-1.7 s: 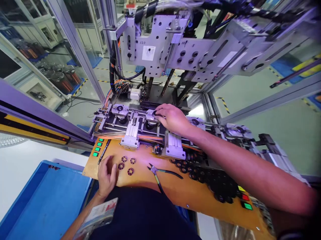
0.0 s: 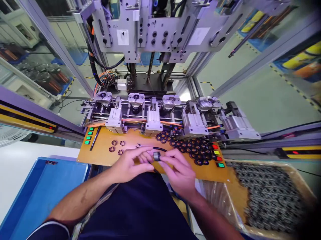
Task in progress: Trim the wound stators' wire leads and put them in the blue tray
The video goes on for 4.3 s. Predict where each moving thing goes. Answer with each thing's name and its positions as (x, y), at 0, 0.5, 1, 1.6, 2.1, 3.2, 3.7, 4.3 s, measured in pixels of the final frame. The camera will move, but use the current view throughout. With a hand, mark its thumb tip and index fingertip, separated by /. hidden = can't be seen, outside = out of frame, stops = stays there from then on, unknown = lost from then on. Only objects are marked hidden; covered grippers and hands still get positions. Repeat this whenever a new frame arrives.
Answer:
black unwound stator core: (156, 156) (142, 152) (173, 95) (173, 99) stops
black unwound stator core: hidden hidden hidden hidden hidden (170, 177) (242, 98) (226, 94)
left hand: (151, 164)/(155, 151) (141, 157)/(142, 147) (101, 149)/(97, 144) (101, 147)/(97, 143) (101, 148)/(97, 144) (166, 180)/(171, 165) (105, 155)/(101, 148) (105, 154)/(99, 150)
right hand: (162, 160)/(157, 158) (143, 155)/(140, 156) (176, 96)/(172, 99) (181, 101)/(171, 101) (196, 110)/(187, 99) (168, 178)/(169, 178) (227, 107)/(220, 108) (221, 99)/(213, 101)

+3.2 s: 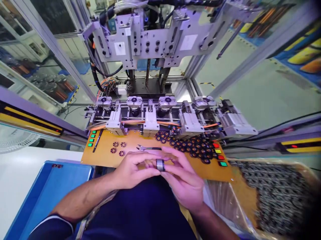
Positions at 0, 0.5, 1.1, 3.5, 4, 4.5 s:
copper-wound stator: (113, 150) (113, 150) (113, 150) (101, 154) (106, 157) (104, 212)
black unwound stator core: (160, 165) (221, 94) (216, 92) (198, 97) hidden hidden
left hand: (160, 172)/(165, 159) (107, 154)/(103, 148) (107, 154)/(101, 151) (101, 154)/(96, 148) (109, 158)/(98, 152) (110, 211)/(97, 203)
right hand: (163, 172)/(162, 168) (217, 104)/(211, 105) (215, 98)/(207, 100) unknown

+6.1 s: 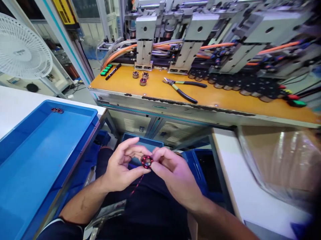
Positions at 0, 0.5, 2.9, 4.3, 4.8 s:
copper-wound stator: (146, 161) (145, 162) (146, 172) (142, 181) (143, 179)
left hand: (148, 172)/(137, 138) (144, 176)/(148, 155) (146, 183)/(148, 166) (140, 200)/(147, 174) (140, 192)/(149, 170)
right hand: (152, 162)/(155, 164) (149, 161)/(154, 168) (161, 169)/(161, 156) (163, 179)/(155, 174) (156, 175)/(150, 179)

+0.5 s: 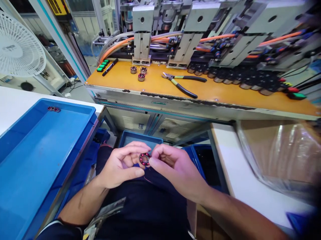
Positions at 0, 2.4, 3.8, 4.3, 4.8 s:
copper-wound stator: (145, 159) (146, 169) (142, 178) (143, 176) (144, 170)
left hand: (144, 172)/(147, 152) (146, 179)/(148, 162) (140, 198)/(147, 171) (141, 189)/(149, 166) (148, 187)/(150, 163)
right hand: (149, 158)/(154, 164) (161, 165)/(161, 152) (164, 175)/(155, 170) (157, 171)/(150, 176) (156, 167)/(150, 171)

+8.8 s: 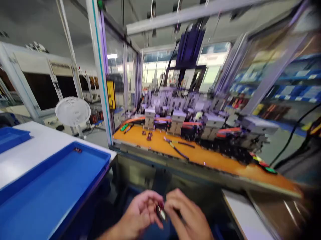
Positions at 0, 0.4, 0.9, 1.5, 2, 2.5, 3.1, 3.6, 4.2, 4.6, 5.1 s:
green-handled wire cutters: (174, 145) (174, 145) (174, 145) (174, 145) (174, 145) (174, 145) (174, 145) (179, 163) (158, 232) (158, 231) (159, 227)
copper-wound stator: (160, 211) (159, 206) (154, 205) (160, 205) (154, 205) (150, 204) (148, 201) (136, 190) (140, 194) (141, 196) (142, 197)
left hand: (155, 236)/(161, 202) (160, 220)/(157, 207) (155, 218)/(153, 203) (155, 217)/(154, 199) (157, 215)/(159, 200) (153, 214)/(157, 204) (148, 211)/(154, 204) (137, 198)/(141, 190) (140, 204)/(144, 194) (141, 204)/(146, 195) (142, 206)/(146, 198)
right hand: (168, 205)/(166, 215) (166, 206)/(165, 212) (157, 209)/(158, 214) (164, 210)/(161, 205) (162, 218)/(159, 212) (176, 217)/(169, 213) (169, 155)/(170, 147) (180, 174)/(175, 161) outside/(153, 220) outside/(150, 220) outside/(148, 223)

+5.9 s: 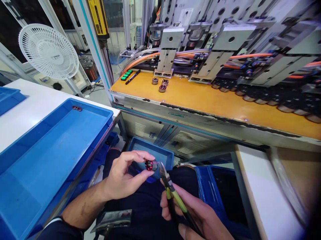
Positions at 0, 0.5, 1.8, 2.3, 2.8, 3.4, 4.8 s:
green-handled wire cutters: (170, 187) (170, 190) hidden hidden (196, 85) (200, 89) (202, 92)
copper-wound stator: (150, 165) (151, 166) (95, 166) (80, 114) (78, 109) stops
copper-wound stator: (155, 81) (155, 81) (155, 81) (155, 81) (155, 81) hidden (148, 157)
left hand: (150, 173)/(143, 162) (148, 175)/(144, 164) (92, 172)/(97, 159) (84, 112)/(82, 111) (84, 107)/(81, 107) (169, 89)/(164, 73) (149, 168)/(139, 143)

